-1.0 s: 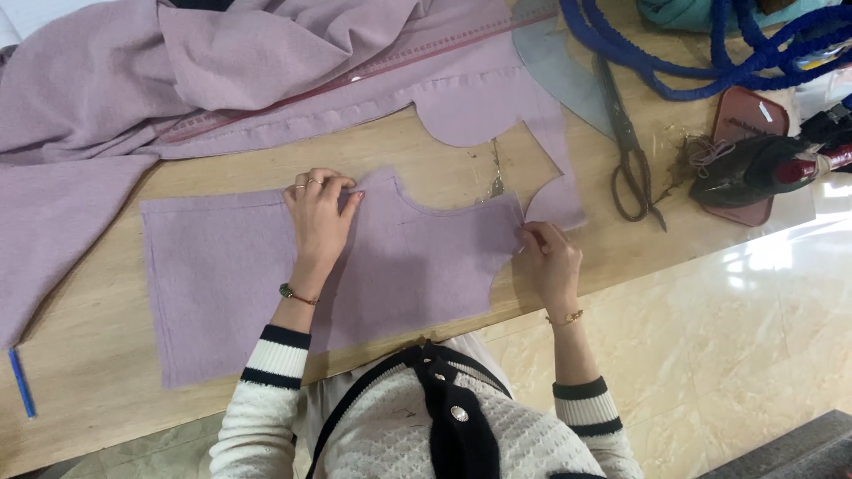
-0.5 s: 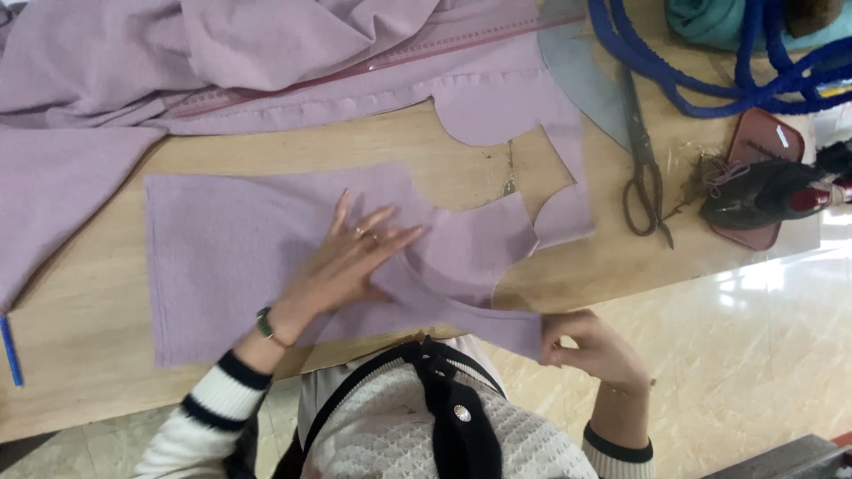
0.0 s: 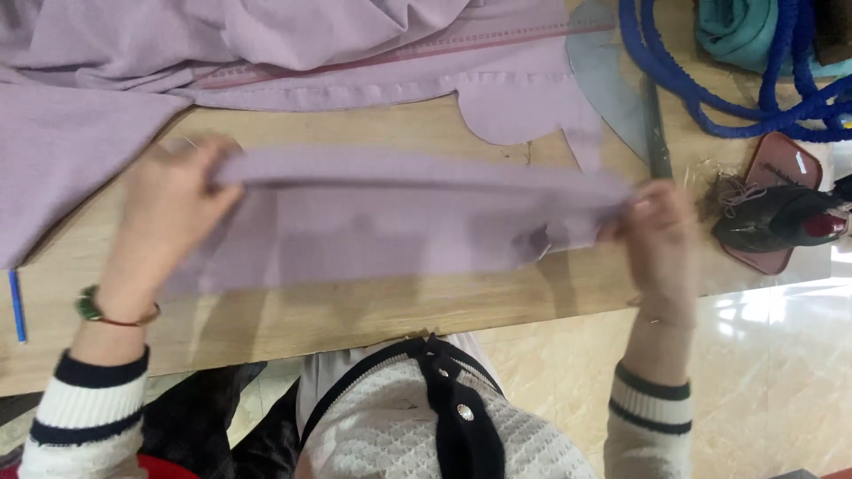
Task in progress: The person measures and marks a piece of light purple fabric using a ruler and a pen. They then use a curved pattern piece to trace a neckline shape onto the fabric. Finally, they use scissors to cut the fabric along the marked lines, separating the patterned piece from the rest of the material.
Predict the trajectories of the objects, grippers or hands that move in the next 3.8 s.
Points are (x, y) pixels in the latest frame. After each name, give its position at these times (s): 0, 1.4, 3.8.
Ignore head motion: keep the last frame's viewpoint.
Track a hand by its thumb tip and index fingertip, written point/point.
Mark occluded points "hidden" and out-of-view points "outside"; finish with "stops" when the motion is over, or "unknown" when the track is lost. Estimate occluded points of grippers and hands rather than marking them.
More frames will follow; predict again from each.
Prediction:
cut light purple fabric bodice piece: (393, 213) (332, 181) outside
left hand: (236, 189)/(237, 154) (308, 223)/(270, 166) (328, 150)/(331, 128)
right hand: (631, 205)/(631, 204) (483, 290)/(516, 269) (552, 64)/(553, 46)

